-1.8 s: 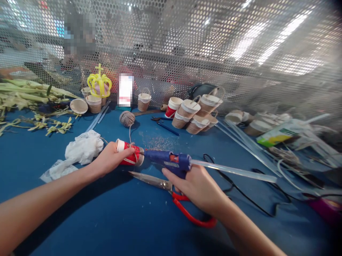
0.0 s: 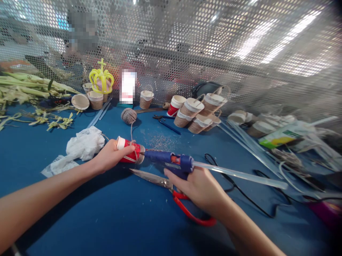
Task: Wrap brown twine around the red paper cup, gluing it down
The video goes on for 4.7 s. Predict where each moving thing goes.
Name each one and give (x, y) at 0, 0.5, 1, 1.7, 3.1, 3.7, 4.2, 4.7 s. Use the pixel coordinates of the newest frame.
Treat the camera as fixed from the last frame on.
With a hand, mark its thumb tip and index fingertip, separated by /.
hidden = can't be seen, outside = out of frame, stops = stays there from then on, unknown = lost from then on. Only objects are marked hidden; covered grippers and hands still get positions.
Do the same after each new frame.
left hand: (136, 148)/(139, 152) (137, 150)/(136, 157) (137, 152)/(138, 159) (136, 154)/(136, 162) (137, 153)/(140, 159) (136, 156)/(137, 162) (137, 148)/(139, 153) (134, 145)/(136, 149)
right hand: (168, 170)/(172, 177) (166, 167)/(178, 181) (166, 166)/(178, 179) (166, 164)/(178, 175) (167, 169)/(186, 187) (165, 162)/(177, 177) (167, 169)/(178, 182) (167, 175)/(172, 181)

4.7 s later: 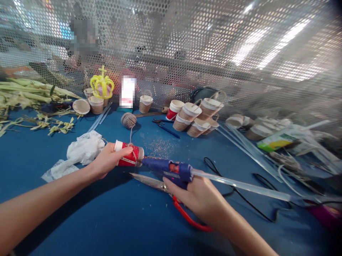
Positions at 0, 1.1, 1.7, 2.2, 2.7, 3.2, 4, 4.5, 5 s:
red paper cup: (129, 155) (133, 159) (130, 151) (137, 155) (136, 171) (135, 169) (137, 176) stops
blue hot glue gun: (170, 169) (175, 158) (173, 138) (163, 142) (182, 148) stops
brown twine strand: (131, 137) (131, 137) (131, 137) (131, 137) (143, 155) (157, 149) (154, 152) (152, 153) (149, 154)
left hand: (133, 149)/(136, 153) (134, 165)/(130, 174) (134, 156)/(128, 164) (143, 162)/(121, 167) (143, 171)/(135, 180) (141, 168)/(138, 167) (143, 181)/(144, 182) (141, 185)/(138, 190) (140, 186)/(130, 195)
right hand: (167, 179)/(171, 185) (166, 167)/(172, 176) (171, 143)/(170, 150) (161, 139)/(159, 144) (145, 150)/(144, 150) (155, 141)/(159, 142) (154, 140)/(157, 144) (150, 144)/(153, 146) (147, 148)/(150, 151)

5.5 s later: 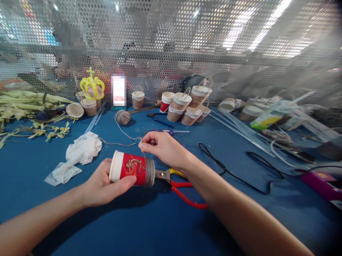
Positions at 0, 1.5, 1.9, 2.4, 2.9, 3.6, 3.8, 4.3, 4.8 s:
red paper cup: (133, 169) (128, 165) (129, 165) (129, 165) (129, 165) (125, 160) (127, 159) (125, 160) (130, 163)
brown twine strand: (142, 146) (134, 145) (134, 145) (134, 145) (133, 146) (120, 137) stops
left hand: (135, 177)/(129, 187) (131, 161)/(133, 163) (131, 160)/(132, 163) (131, 161)/(133, 163) (131, 161)/(133, 161) (126, 146)/(130, 154) (130, 153)/(136, 156) (127, 148)/(134, 152) (134, 163)/(136, 164)
right hand: (138, 146)/(141, 147) (134, 149)/(138, 151) (133, 149)/(138, 152) (134, 150)/(138, 152) (136, 146)/(140, 154) (143, 158)/(142, 160) (145, 156)/(146, 161) (145, 166)/(147, 171) (147, 159)/(150, 165)

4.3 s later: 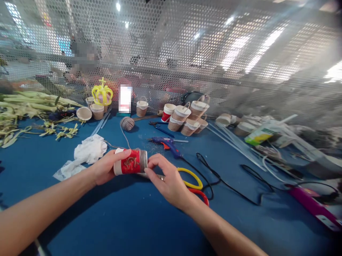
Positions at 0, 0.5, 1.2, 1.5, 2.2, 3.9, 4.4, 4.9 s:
blue hot glue gun: (167, 142) (167, 142) (167, 142) (167, 142) (166, 142) (161, 158) (160, 160) (163, 156)
brown twine strand: (127, 140) (127, 140) (132, 151) (127, 152) (123, 138) stops
left hand: (134, 151)/(139, 155) (139, 165)/(140, 166) (140, 163)/(139, 170) (140, 163)/(138, 169) (133, 151)/(133, 154) unknown
right hand: (148, 169)/(150, 173) (150, 162)/(153, 168) (149, 164)/(136, 161) (146, 153)/(130, 159) (169, 145)/(174, 148) (160, 164)/(168, 173) (162, 166)/(172, 175) (162, 163)/(168, 170)

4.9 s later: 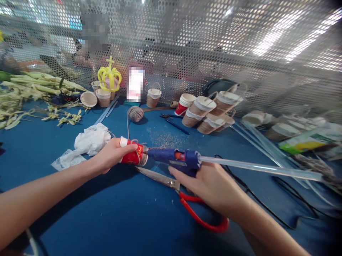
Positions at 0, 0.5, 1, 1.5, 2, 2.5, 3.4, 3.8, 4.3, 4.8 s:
blue hot glue gun: (175, 157) (177, 154) (179, 154) (178, 153) (178, 154) (177, 155) (174, 163) (174, 163) (172, 166) (171, 166)
right hand: (174, 166)/(182, 176) (175, 161)/(179, 169) (174, 163)/(194, 182) (173, 163)/(193, 181) (174, 163)/(188, 175) (173, 166)/(192, 184) (175, 171)/(192, 186) (175, 171)/(182, 184) (175, 172)/(183, 187) (174, 172)/(190, 189)

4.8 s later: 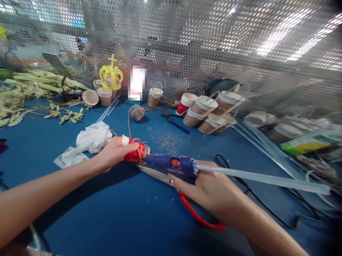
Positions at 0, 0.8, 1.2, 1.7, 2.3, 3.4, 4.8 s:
red paper cup: (135, 151) (136, 153) (137, 153) (136, 152) (135, 148) (147, 167) (142, 169)
blue hot glue gun: (172, 164) (179, 152) (177, 150) (180, 155) (192, 138) (190, 142) hidden
brown twine strand: (130, 129) (130, 129) (130, 129) (130, 129) (130, 129) (143, 143) (163, 144)
left hand: (140, 146)/(142, 152) (142, 151)/(141, 157) (142, 152)/(142, 157) (141, 149)/(142, 155) (139, 144)/(137, 151) (149, 176)/(136, 185) (149, 165)/(143, 170)
right hand: (175, 170)/(190, 187) (177, 159)/(180, 166) (174, 158)/(184, 167) (175, 166)/(196, 181) (185, 151)/(189, 155) (149, 139)/(138, 153) (163, 129)/(167, 138)

